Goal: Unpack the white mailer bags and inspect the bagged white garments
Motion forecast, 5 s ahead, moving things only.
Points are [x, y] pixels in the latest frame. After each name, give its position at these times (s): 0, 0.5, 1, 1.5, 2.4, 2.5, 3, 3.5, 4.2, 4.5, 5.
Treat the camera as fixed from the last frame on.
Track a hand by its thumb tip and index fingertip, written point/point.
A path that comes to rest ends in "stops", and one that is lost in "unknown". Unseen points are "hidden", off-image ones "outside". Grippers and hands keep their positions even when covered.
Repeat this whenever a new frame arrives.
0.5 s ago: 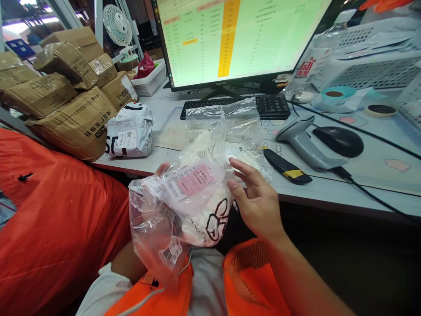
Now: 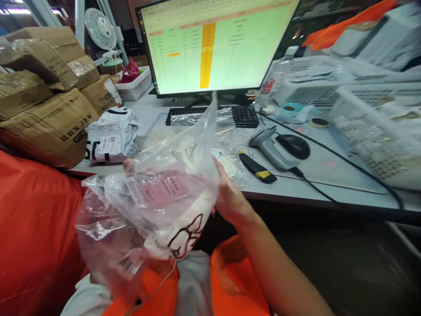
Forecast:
clear rabbit-print bag with white garment and pink card: [161, 204] [201, 138] [200, 156] [207, 160] [200, 159] [206, 157] [280, 154] [210, 161] [210, 179] [210, 194] [210, 194]
clear rabbit-print zip bag: [220, 140] hidden hidden hidden hidden hidden [194, 153] outside [235, 134] [221, 97] [194, 104]
white garment: hidden hidden hidden hidden hidden hidden [193, 163] [90, 36] [239, 178] [209, 154] [198, 150]
right hand: [215, 184]/[200, 162] [214, 73]/[223, 95] [202, 125]/[204, 117] [207, 136]/[207, 126] [215, 148]/[230, 135] [223, 144]/[233, 129] [326, 114]/[361, 61] [227, 128]/[231, 120] [327, 45]/[311, 52] unknown

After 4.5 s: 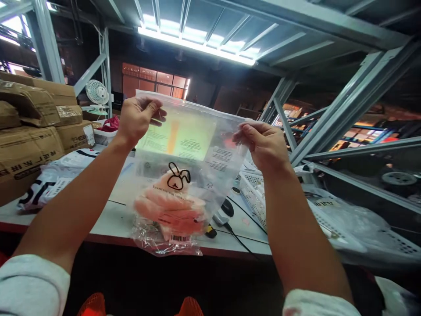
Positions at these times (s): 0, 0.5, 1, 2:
clear rabbit-print zip bag: [181, 171] [166, 175] [170, 176] [175, 184]
left hand: [166, 101]/[164, 108] [218, 118]/[214, 114] [172, 112]/[170, 113] [187, 145]/[178, 147]
right hand: [242, 125]/[241, 128] [214, 115]/[216, 120] [227, 118]/[229, 125] [204, 144]/[201, 142]

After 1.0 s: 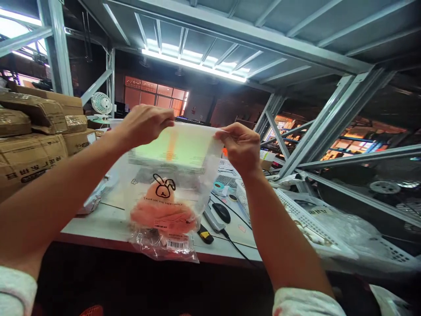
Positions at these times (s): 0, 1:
clear rabbit-print zip bag: [168, 180] [172, 187]
left hand: [170, 125]/[169, 126] [183, 153]/[176, 154]
right hand: [216, 131]/[220, 137] [198, 152]/[196, 150]

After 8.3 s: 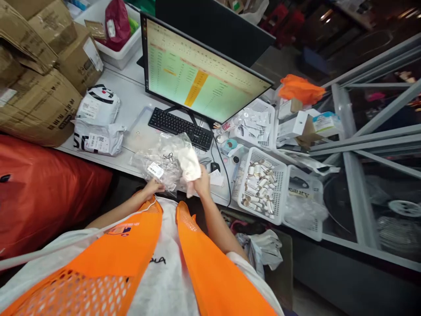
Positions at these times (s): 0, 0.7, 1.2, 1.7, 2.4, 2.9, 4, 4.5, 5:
clear rabbit-print zip bag: [161, 161] [163, 166] [180, 154] [162, 154] [160, 170] stops
white garment: [189, 165] [188, 165] [191, 162] [195, 160] [172, 159] [190, 143] [298, 123] [356, 79] [245, 101]
left hand: [168, 183]/[163, 181] [163, 200]/[158, 199] [177, 185]/[177, 180] [155, 160]/[157, 156] [171, 174]/[176, 167] [158, 104]/[166, 110] [209, 19]/[187, 6] unknown
right hand: [189, 173]/[190, 163] [190, 161]/[188, 155] unknown

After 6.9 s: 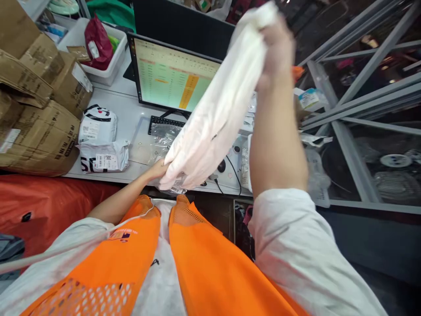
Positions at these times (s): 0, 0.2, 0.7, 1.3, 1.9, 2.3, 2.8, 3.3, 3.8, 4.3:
white garment: [217, 110] [176, 143] [175, 147] [180, 145] stops
left hand: [175, 164]/[176, 164] [164, 167]/[163, 161] [167, 171]/[165, 160] [165, 168]/[165, 162] [170, 161]/[167, 167] [171, 161]/[168, 163] [172, 160]/[168, 161] [169, 157]/[165, 160] [174, 169]/[172, 165] [178, 178]/[178, 173]

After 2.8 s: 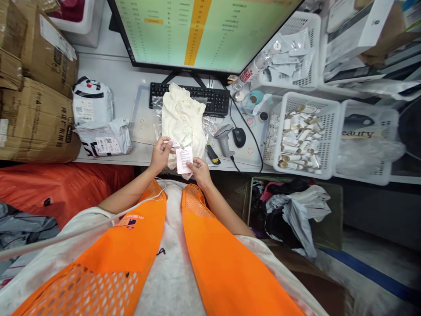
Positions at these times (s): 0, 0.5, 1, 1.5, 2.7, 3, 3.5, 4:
left hand: [174, 141]/[171, 142] [172, 138]/[168, 141] [178, 151]/[176, 146] [184, 161]/[185, 155] [178, 160]/[180, 153] [185, 170]/[188, 162] [180, 156]/[181, 157] [186, 160]/[186, 160]
right hand: [186, 162]/[188, 163] [186, 160]/[189, 162] [186, 160]/[191, 162] [186, 160]/[192, 165] [189, 156]/[191, 148] [188, 154]/[188, 151] stops

